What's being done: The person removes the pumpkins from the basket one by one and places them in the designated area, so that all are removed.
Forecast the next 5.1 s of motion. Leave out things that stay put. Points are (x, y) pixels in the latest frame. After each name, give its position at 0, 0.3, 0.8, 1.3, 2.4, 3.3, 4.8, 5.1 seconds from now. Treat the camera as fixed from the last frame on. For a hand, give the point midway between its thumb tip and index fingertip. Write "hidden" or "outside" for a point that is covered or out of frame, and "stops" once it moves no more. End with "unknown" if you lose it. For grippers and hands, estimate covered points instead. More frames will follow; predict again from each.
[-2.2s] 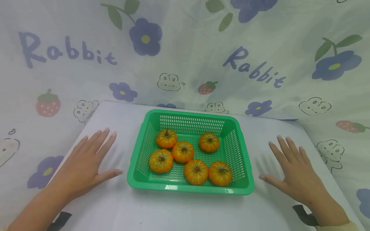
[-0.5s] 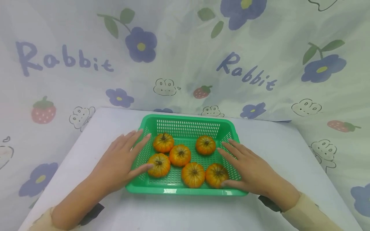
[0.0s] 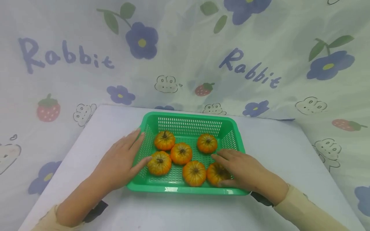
small orange pumpkin: (219, 175) (219, 175) (218, 173) (216, 172) (230, 151) (255, 137) (249, 144) (249, 143)
left hand: (142, 147) (140, 146) (135, 145) stops
right hand: (213, 172) (215, 176) (214, 175) (214, 175) (230, 152) (255, 138) (249, 145) (249, 144)

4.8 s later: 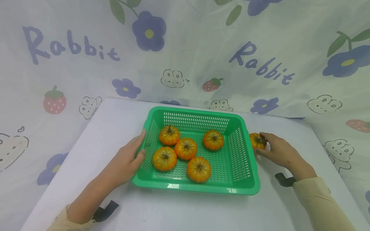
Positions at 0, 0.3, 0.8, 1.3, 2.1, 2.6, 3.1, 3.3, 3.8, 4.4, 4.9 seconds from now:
right hand: (256, 143) (256, 143) (261, 139) (249, 138) (220, 140) (211, 139) (210, 141) (210, 141) (209, 141) (207, 140) (208, 136)

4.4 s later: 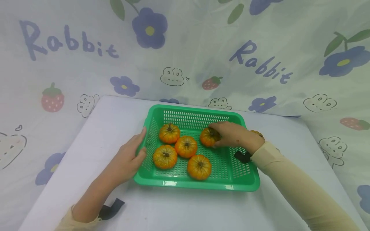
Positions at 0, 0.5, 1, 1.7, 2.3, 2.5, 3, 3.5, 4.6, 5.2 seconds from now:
small orange pumpkin: (210, 137) (210, 134) (214, 134) (228, 130) (255, 125) (262, 125) (275, 128) (277, 132) (276, 137) (274, 139)
right hand: (207, 138) (208, 135) (211, 135) (226, 130) (254, 126) (261, 126) (274, 128) (277, 133) (276, 138) (275, 140)

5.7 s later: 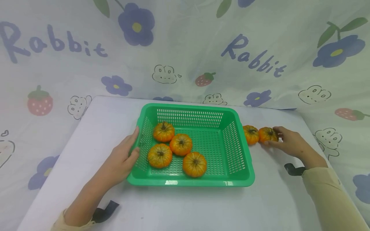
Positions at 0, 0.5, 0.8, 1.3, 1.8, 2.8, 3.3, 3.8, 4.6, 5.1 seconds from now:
right hand: (268, 136) (268, 136) (270, 135) (272, 131) (257, 129) (216, 136) (196, 145) (191, 158) (190, 163) (195, 166)

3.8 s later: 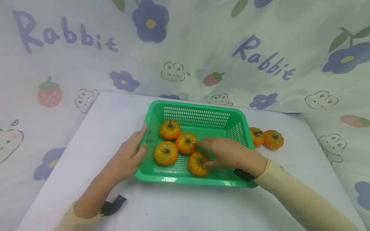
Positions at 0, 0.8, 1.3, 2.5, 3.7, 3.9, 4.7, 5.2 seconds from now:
small orange pumpkin: (199, 164) (201, 163) (203, 164) (209, 158) (233, 155) (237, 155) (249, 152) (264, 147)
right hand: (197, 157) (196, 162) (200, 165) (208, 161) (233, 156) (236, 156) (249, 154) (261, 150)

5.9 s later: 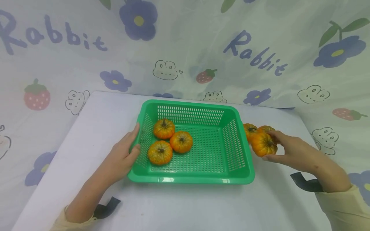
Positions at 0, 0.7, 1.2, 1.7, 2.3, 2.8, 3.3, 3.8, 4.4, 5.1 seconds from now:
small orange pumpkin: (264, 144) (260, 151) (258, 152) (257, 152) (256, 152) (256, 151) (256, 154) (256, 154) (256, 154) hidden
right hand: (262, 146) (260, 153) (257, 155) (256, 156) (256, 154) (256, 154) (258, 149) (249, 138) (225, 131) (188, 136)

